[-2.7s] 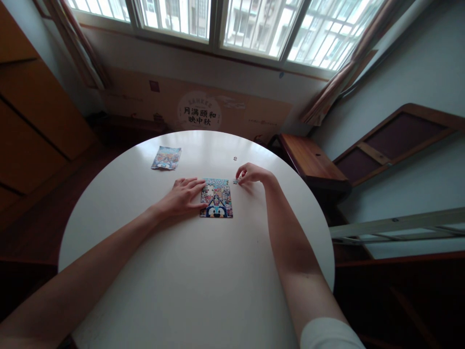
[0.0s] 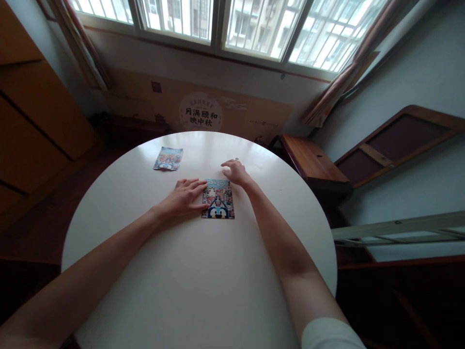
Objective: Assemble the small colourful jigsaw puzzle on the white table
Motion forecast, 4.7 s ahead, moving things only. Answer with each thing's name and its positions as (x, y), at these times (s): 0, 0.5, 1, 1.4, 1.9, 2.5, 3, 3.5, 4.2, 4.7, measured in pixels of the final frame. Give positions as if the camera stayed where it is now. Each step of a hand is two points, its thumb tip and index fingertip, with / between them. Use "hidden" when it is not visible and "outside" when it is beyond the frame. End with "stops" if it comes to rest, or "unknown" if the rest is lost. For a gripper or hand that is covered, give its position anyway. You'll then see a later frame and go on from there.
small colourful jigsaw piece: (237, 159) (237, 159) (237, 159) (231, 171) (229, 169) (214, 184) (213, 188) (211, 192) hidden hidden
right hand: (222, 172)/(220, 168) (229, 167)/(231, 162) (237, 165)/(236, 165) (234, 172)/(233, 171) (230, 169)/(225, 168) (216, 184)/(212, 184) (214, 190)/(212, 188) (215, 193)/(212, 193) (241, 177)/(240, 174) (243, 179)/(243, 176)

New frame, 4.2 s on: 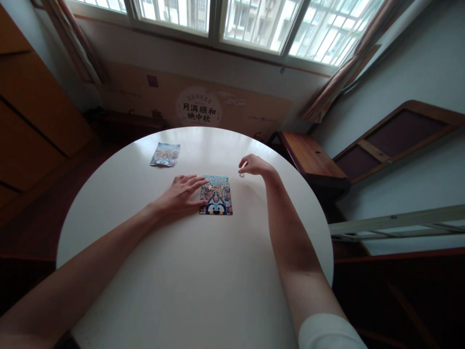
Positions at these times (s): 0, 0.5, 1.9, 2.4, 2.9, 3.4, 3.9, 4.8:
small yellowish jigsaw piece: (242, 175) (242, 175) (222, 178) (217, 179) (210, 186) hidden hidden hidden
left hand: (207, 202)/(210, 183) (205, 203)/(211, 190) (205, 203)/(207, 193) (205, 203)/(207, 193) (205, 202)/(209, 192) (206, 202)/(209, 192) (206, 202)/(208, 191) (199, 186)/(199, 176)
right hand: (241, 173)/(239, 170) (243, 175)/(243, 172) (224, 179)/(222, 176) (219, 181)/(217, 180) (212, 185)/(210, 184) (212, 184)/(210, 180) (219, 176)/(218, 174) (230, 158)/(230, 159)

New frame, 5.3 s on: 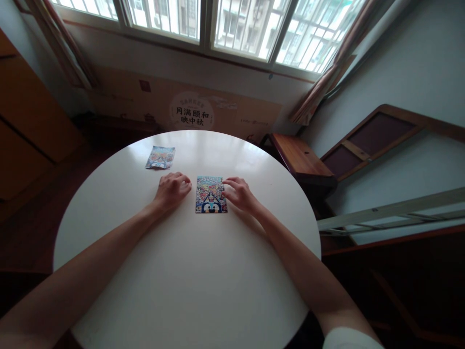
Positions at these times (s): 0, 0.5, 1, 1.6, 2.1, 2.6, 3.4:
colourful cartoon jigsaw puzzle: (211, 195) (212, 195) (258, 183) (265, 180) (273, 178) stops
printed foil puzzle packet: (161, 157) (161, 157) (161, 157) (161, 158) (204, 173) (213, 174) (258, 172)
left hand: (190, 184)/(190, 186) (190, 185)/(189, 187) (189, 186)/(189, 186) (167, 175)/(159, 167) (203, 201)/(207, 190) (206, 206)/(211, 191) (208, 207)/(216, 198)
right hand: (223, 193)/(221, 184) (220, 199)/(216, 194) (259, 183)/(259, 183) (260, 181)/(262, 181) (232, 190)/(232, 181) (225, 193)/(224, 181) (263, 178)/(263, 180)

